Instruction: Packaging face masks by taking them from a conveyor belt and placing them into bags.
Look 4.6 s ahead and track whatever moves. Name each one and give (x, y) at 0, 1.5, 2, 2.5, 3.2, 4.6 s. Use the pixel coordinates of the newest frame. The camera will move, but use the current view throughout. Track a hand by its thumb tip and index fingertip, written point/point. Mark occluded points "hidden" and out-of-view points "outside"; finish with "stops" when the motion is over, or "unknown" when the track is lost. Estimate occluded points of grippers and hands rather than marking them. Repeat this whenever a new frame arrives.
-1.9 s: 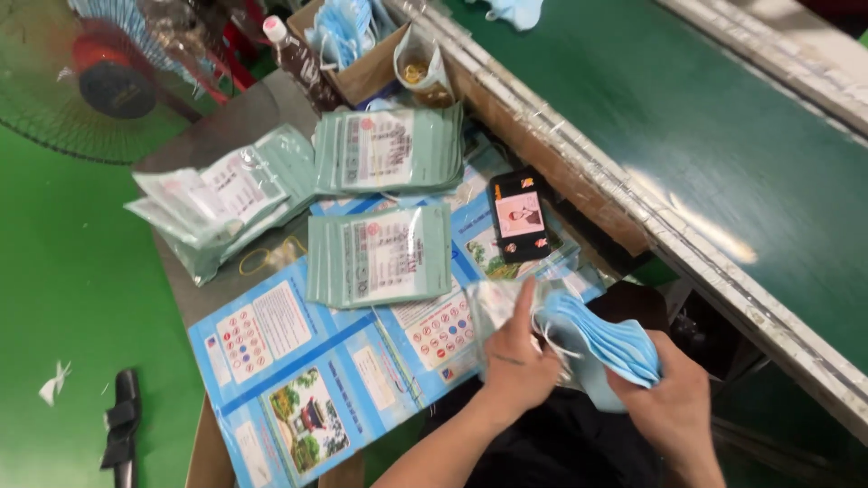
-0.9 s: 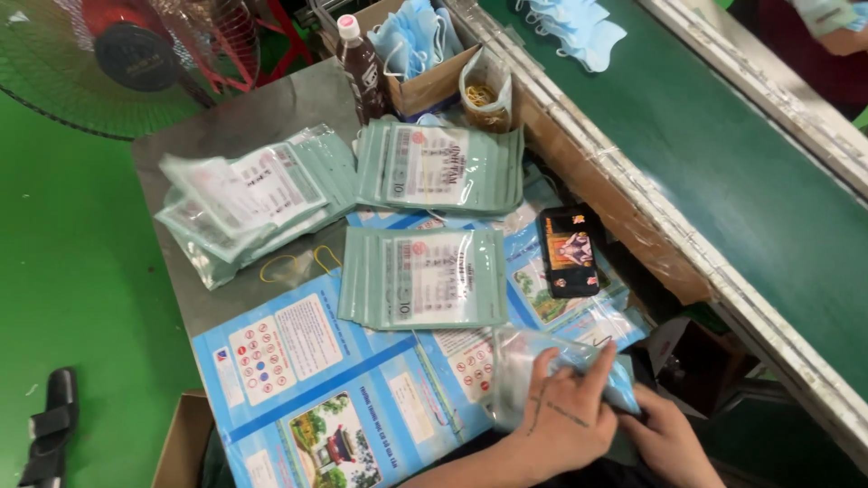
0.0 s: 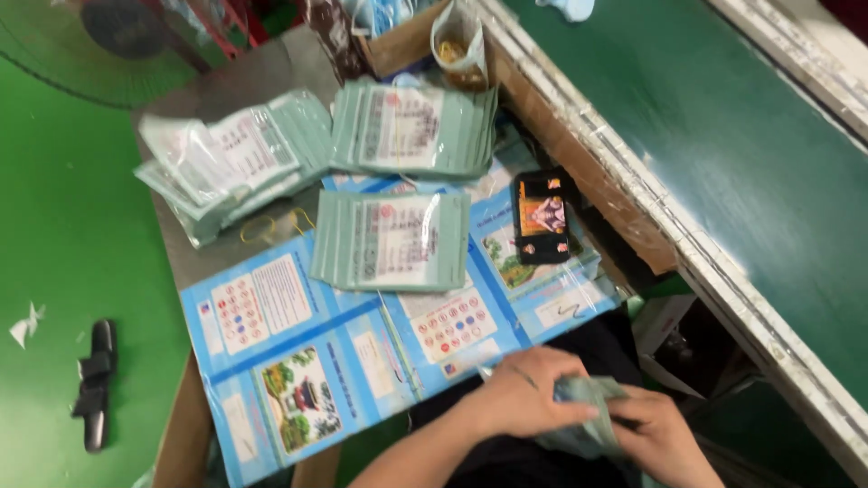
stack of blue face masks: (570, 396) hidden outside outside hidden hidden
green and clear plastic bag: (576, 413) hidden outside outside hidden hidden
stack of blue face masks: (570, 7) outside (684, 47) (687, 104) (515, 318) (486, 450)
green and clear plastic bag: (403, 241) (403, 241) (403, 241) (403, 241) (403, 241) (391, 228)
left hand: (591, 413)/(583, 377) outside (686, 114)/(714, 18) (655, 120)/(670, 102) (497, 336)/(505, 260) (445, 246)/(440, 227)

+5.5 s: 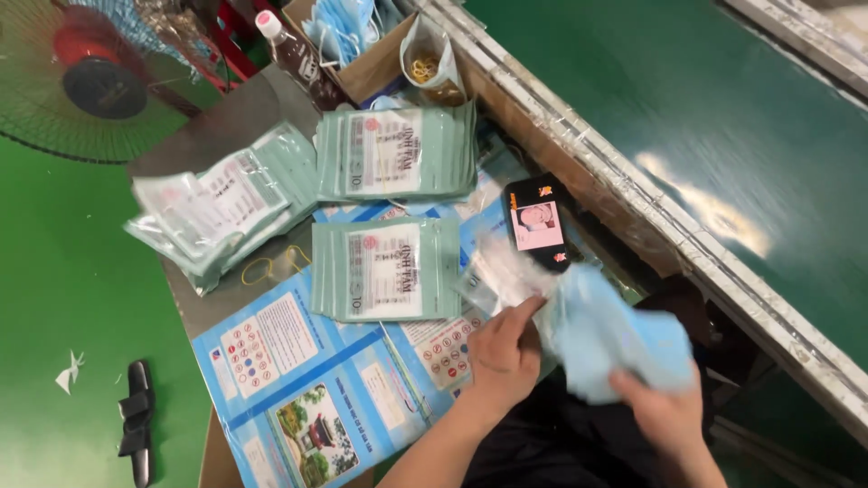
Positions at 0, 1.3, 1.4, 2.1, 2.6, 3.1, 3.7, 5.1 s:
stack of blue face masks: (621, 346) (581, 365) (585, 360) (569, 380) hidden hidden hidden hidden
green and clear plastic bag: (513, 282) (541, 352) (550, 346) (575, 375) (603, 399) (593, 391) (648, 381) hidden
left hand: (533, 334)/(540, 303) (583, 383)/(571, 315) (576, 377)/(566, 312) (577, 382)/(567, 357) (600, 379)/(588, 377) (596, 397)/(572, 376) (657, 392)/(637, 368) outside
right hand: (606, 379)/(611, 348) (582, 384)/(584, 366) (588, 395)/(589, 363) (631, 413)/(617, 390) (620, 420)/(621, 402) (620, 409)/(634, 415) (672, 403)/(690, 414) unknown

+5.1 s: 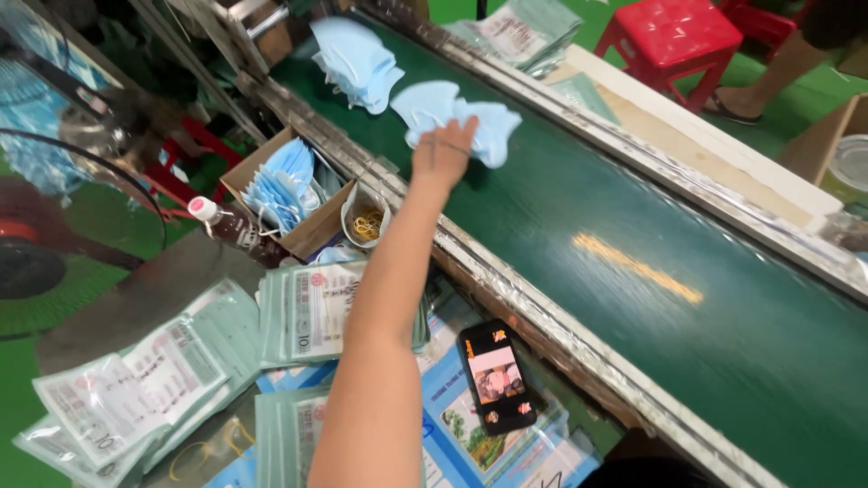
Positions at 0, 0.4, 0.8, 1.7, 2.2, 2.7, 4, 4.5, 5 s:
stack of blue face masks: (458, 119) (501, 266) outside outside outside outside outside outside outside
left hand: (462, 141)/(468, 116) (483, 291)/(465, 248) outside outside/(482, 473) outside/(503, 482) outside/(507, 483) (470, 177)/(472, 177) outside outside

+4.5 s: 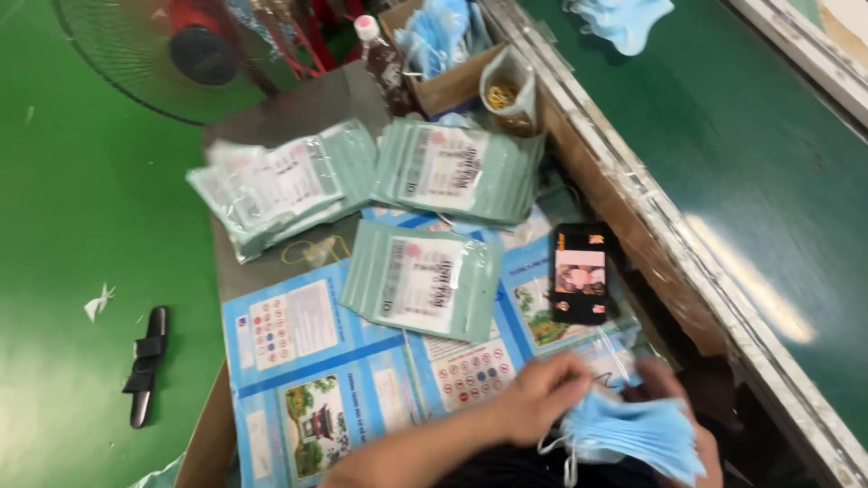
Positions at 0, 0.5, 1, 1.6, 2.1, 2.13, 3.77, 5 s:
stack of blue face masks: (631, 434) (570, 379) outside (602, 360) (579, 395) (589, 388) (661, 435) hidden
green and clear plastic bag: (434, 282) (434, 282) (428, 283) (508, 337) (543, 317) (533, 311) (675, 434) hidden
stack of blue face masks: (621, 19) (621, 19) (621, 19) (621, 19) (621, 19) (621, 19) (621, 19) (720, 202)
left hand: (586, 380)/(583, 379) (534, 404)/(554, 337) (479, 298)/(465, 286) (533, 362)/(529, 330) (547, 363)/(561, 330) (548, 364)/(559, 328) (629, 335)/(638, 312) (649, 222)/(654, 188)
right hand: (667, 411)/(660, 371) (581, 385)/(599, 343) outside (582, 385)/(589, 364) (598, 420)/(607, 394) (602, 417)/(609, 391) (734, 487)/(734, 472) outside/(644, 469)

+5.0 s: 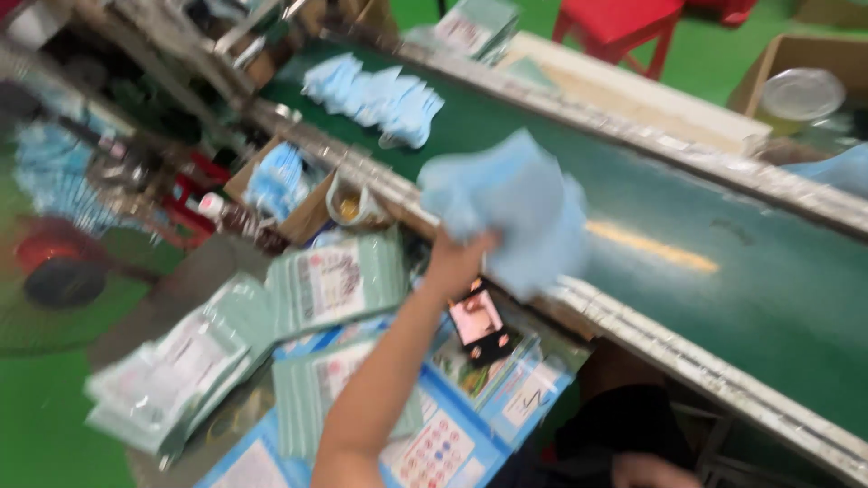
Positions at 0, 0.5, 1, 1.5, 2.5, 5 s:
stack of blue face masks: (509, 210) (447, 385) (440, 377) (465, 377) (443, 376) (642, 441)
green and clear plastic bag: (339, 393) (339, 393) (339, 393) (339, 393) (339, 393) (546, 411)
left hand: (497, 238)/(488, 211) (454, 447)/(398, 370) (481, 422)/(447, 348) (485, 411)/(487, 355) (498, 422)/(495, 368) unknown
right hand: (645, 482)/(626, 439) (497, 398)/(492, 363) (502, 428)/(500, 381) (503, 421)/(504, 387) (517, 437)/(514, 409) (600, 429)/(593, 414)

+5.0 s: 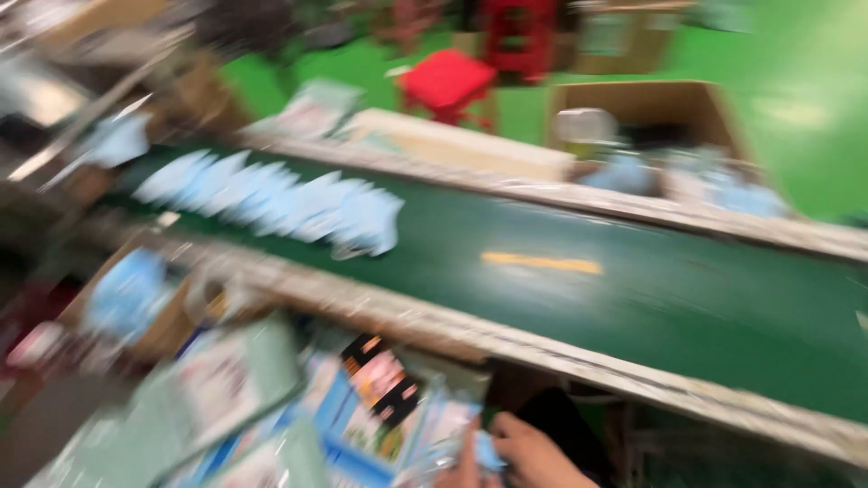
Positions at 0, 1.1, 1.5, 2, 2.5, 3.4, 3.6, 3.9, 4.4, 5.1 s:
stack of blue face masks: (481, 450) hidden hidden hidden (662, 327) hidden hidden hidden hidden hidden
green and clear plastic bag: (441, 461) (477, 457) (493, 458) (508, 456) (646, 326) hidden hidden hidden hidden hidden
stack of blue face masks: (353, 217) (353, 217) (353, 217) (353, 217) (353, 217) (417, 398) (369, 457) (378, 468) (406, 476) outside
green and clear plastic bag: hidden outside outside outside outside outside outside outside outside (244, 484)
right hand: (494, 461)/(486, 449) (545, 446)/(527, 438) (551, 447)/(539, 437) (548, 461)/(558, 462) (579, 434)/(574, 428) (483, 406)/(448, 380) (406, 457)/(398, 436) outside/(389, 428) (436, 483)/(418, 468) outside

